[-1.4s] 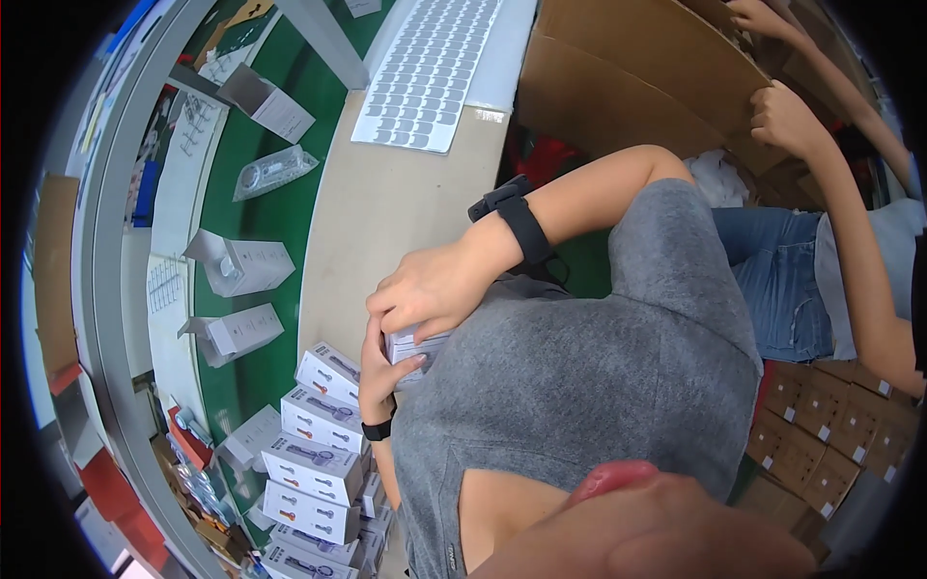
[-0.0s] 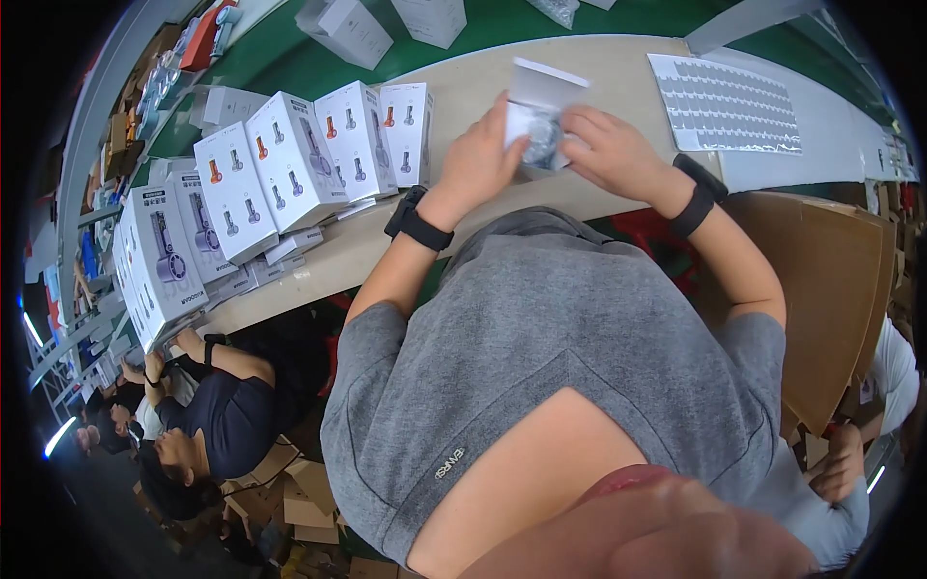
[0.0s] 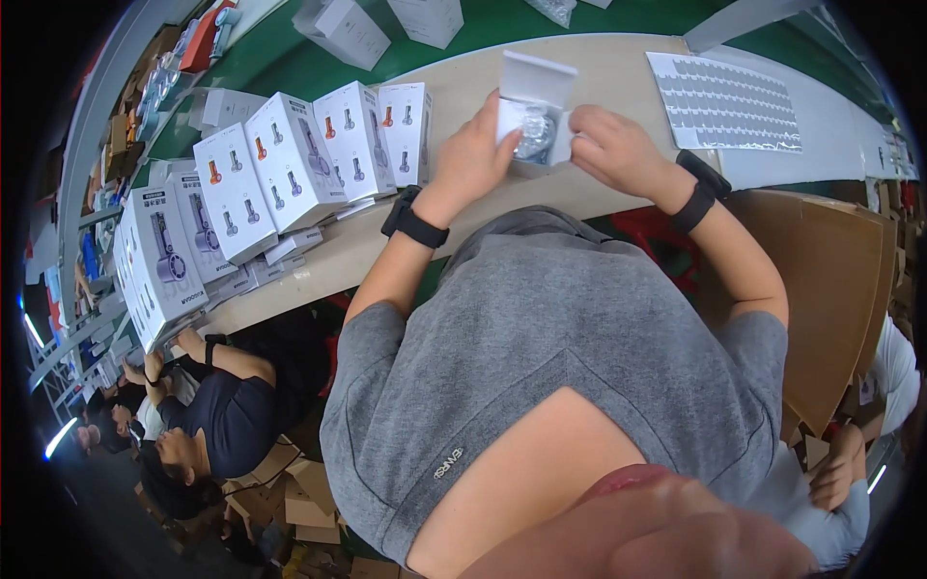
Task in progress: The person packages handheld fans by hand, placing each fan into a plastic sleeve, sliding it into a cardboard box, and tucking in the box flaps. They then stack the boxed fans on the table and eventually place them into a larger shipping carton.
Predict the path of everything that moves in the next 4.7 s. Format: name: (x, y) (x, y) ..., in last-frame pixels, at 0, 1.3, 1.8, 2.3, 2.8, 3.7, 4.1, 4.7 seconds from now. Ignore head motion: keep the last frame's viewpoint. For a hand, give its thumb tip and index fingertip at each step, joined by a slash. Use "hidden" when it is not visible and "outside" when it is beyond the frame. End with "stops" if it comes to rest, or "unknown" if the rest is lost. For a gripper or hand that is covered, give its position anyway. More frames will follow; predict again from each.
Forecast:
white fan box: (532, 119) (581, 123) (590, 127) (631, 112) outside outside stops
white fan box: (356, 139) (356, 139) (356, 139) (356, 139) (356, 139) (368, 126) (362, 136) (531, 144)
left hand: (528, 138)/(500, 89) (534, 145)/(554, 128) (511, 157)/(523, 133) (487, 164)/(490, 119) (476, 72)/(437, 22) (384, 164)/(366, 145) (364, 211)/(367, 205) (543, 188)/(451, 122)
right hand: (582, 159)/(578, 145) (601, 167)/(595, 160) (582, 169)/(575, 162) (565, 188)/(565, 138) (570, 55)/(582, 17) (458, 145)/(412, 98) (397, 192)/(349, 180) (576, 153)/(515, 88)

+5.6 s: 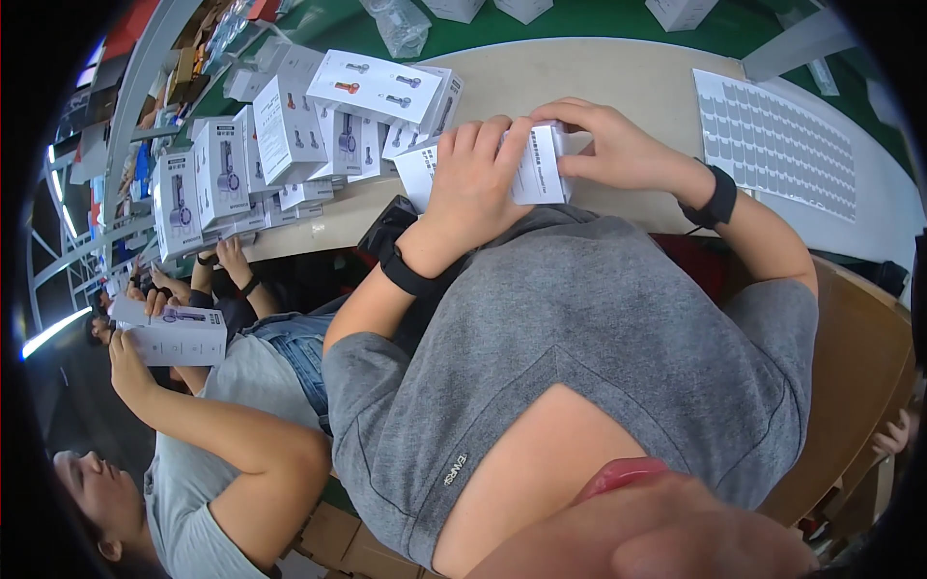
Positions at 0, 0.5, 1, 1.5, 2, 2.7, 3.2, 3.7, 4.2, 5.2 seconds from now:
white fan box: (488, 166) (544, 117) (540, 120) (539, 126) (525, 130) (551, 136) (477, 176) (426, 149) outside outside
white fan box: (427, 119) (427, 119) (427, 119) (427, 119) (427, 119) (427, 119) (427, 119) (427, 119) (427, 119) (445, 149)
left hand: (532, 190)/(528, 118) (564, 166)/(514, 105) (509, 114)/(503, 133) (519, 131)/(514, 123) (519, 143)/(510, 140) (538, 158)/(527, 128) (472, 202)/(455, 164) (401, 168)/(383, 131) (409, 129)/(366, 102) (411, 184)/(418, 80)
right hand: (565, 168)/(530, 117) (574, 112)/(573, 76) (563, 181)/(555, 155) (594, 187)/(591, 171) (573, 150)/(562, 143) (566, 179)/(560, 165) (526, 197)/(501, 167) (522, 211)/(503, 116) outside (511, 170)/(473, 102)

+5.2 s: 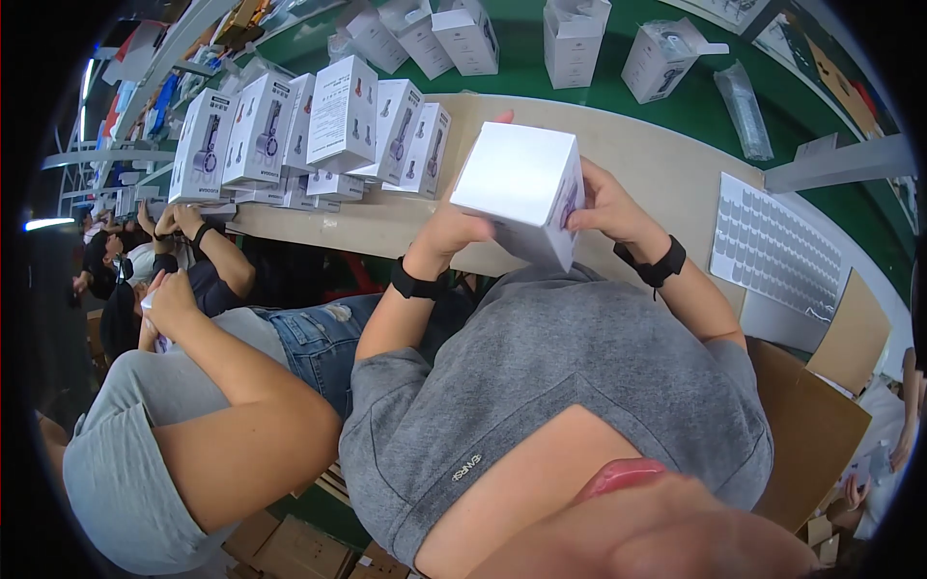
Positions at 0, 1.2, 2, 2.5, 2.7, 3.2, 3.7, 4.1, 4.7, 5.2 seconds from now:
white fan box: (524, 188) (491, 170) (576, 157) (565, 154) (555, 160) (570, 163) (573, 162) (592, 180) (618, 190) (591, 175)
left hand: (505, 210)/(516, 118) (549, 193)/(551, 136) (576, 204)/(530, 141) (531, 152)/(525, 162) (512, 152)/(506, 163) (556, 199)/(555, 171) (552, 199)/(541, 187) (567, 199)/(566, 182) (556, 203)/(559, 184) (504, 230)/(502, 182)
right hand: (564, 223)/(544, 154) (560, 185)/(553, 136) (591, 149)/(590, 123) (569, 217)/(564, 194) (593, 223)/(590, 206) (580, 201)/(564, 182) (605, 198)/(600, 190) (588, 220)/(582, 211) (587, 202)/(578, 168) (549, 263)/(554, 231)

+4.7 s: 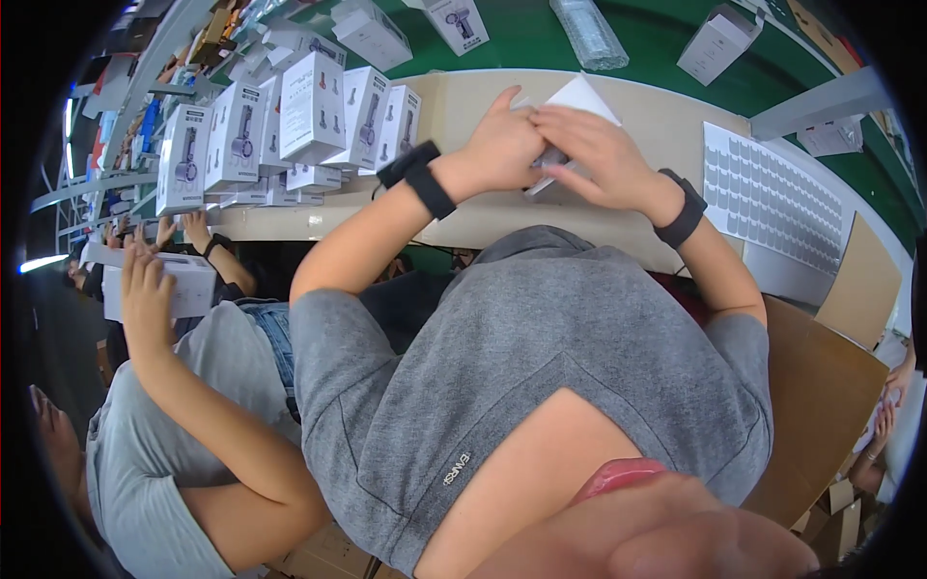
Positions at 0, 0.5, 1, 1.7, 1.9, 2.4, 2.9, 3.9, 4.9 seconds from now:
white fan box: (565, 133) (529, 132) (534, 121) outside outside outside outside outside hidden
white fan box: (311, 109) (311, 109) (311, 109) (316, 110) (307, 111) (513, 130) (527, 158) (515, 187) (526, 221)
left hand: (533, 169)/(535, 149) (475, 199)/(468, 152) (481, 165)/(471, 124) (342, 147)/(287, 152) (334, 132)/(280, 141) (494, 165)/(450, 64) (522, 194)/(521, 112) (524, 226)/(535, 117) (532, 258)/(559, 153)
right hand: (563, 163)/(549, 129) (525, 228)/(525, 193) (575, 198)/(595, 89) (583, 40)/(608, 36) (574, 109)/(576, 93) (524, 184)/(516, 90) (559, 199)/(540, 73) (569, 183)/(533, 132) (577, 222)/(546, 182)

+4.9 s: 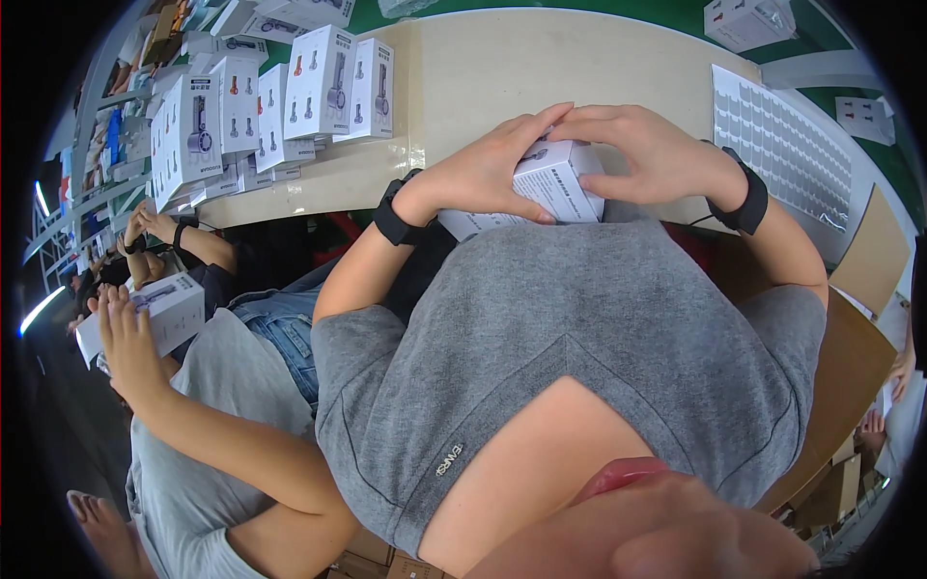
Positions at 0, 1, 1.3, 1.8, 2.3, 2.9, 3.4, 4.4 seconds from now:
white fan box: (539, 185) (561, 169) (552, 125) (545, 84) (548, 85) (539, 98) (551, 85) (529, 167)
left hand: (546, 222)/(570, 102) (556, 213)/(589, 117) (541, 178)/(558, 86) (526, 81)/(524, 73) (535, 101)/(531, 76) (522, 119)/(520, 107) (530, 123)/(536, 87) (462, 159)/(462, 97)
right hand: (598, 182)/(557, 137) (621, 188)/(612, 151) (640, 129)/(619, 69) (608, 59)/(622, 28) (595, 159)/(585, 137) (578, 123)/(563, 110) (573, 111)/(558, 103) (551, 196)/(541, 139)

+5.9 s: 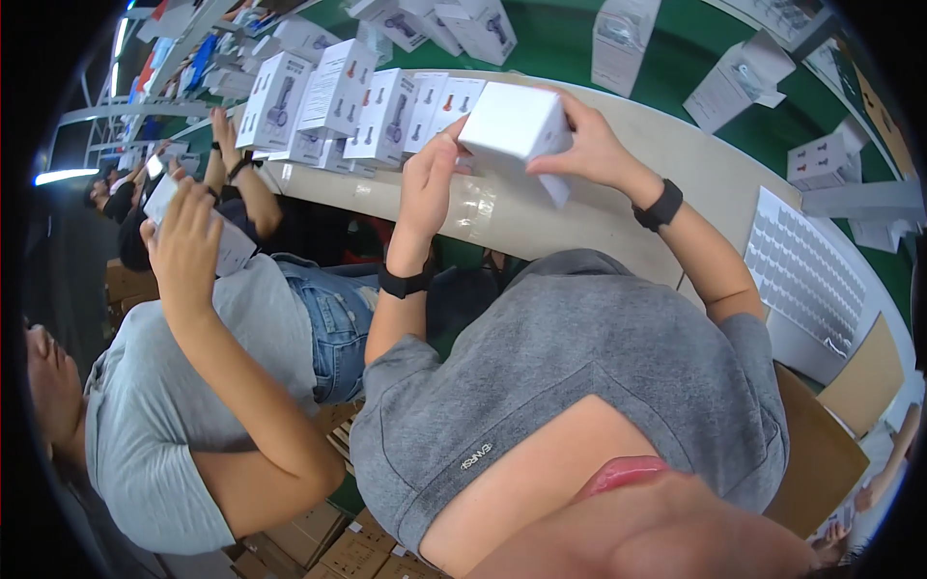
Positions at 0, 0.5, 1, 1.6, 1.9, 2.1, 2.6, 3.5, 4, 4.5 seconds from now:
white fan box: (517, 135) (589, 172) (599, 235) (611, 256) (620, 255) (614, 249) (636, 207) (647, 186) (637, 182) (646, 175)
left hand: (481, 158)/(472, 126) (580, 222)/(576, 107) (589, 271)/(617, 174) (591, 295)/(623, 208) (594, 294)/(642, 212) (594, 289)/(642, 213) (596, 253)/(636, 178) (629, 182)/(628, 165) (609, 202)/(611, 184) (617, 197)/(631, 175)
right hand: (530, 187)/(520, 103) (624, 222)/(623, 133) (643, 247)/(619, 183) (642, 279)/(626, 219) (650, 289)/(649, 228) (639, 279)/(645, 228) (674, 214)/(668, 181) (661, 255)/(669, 235) (651, 206)/(635, 182) (652, 214)/(642, 199)

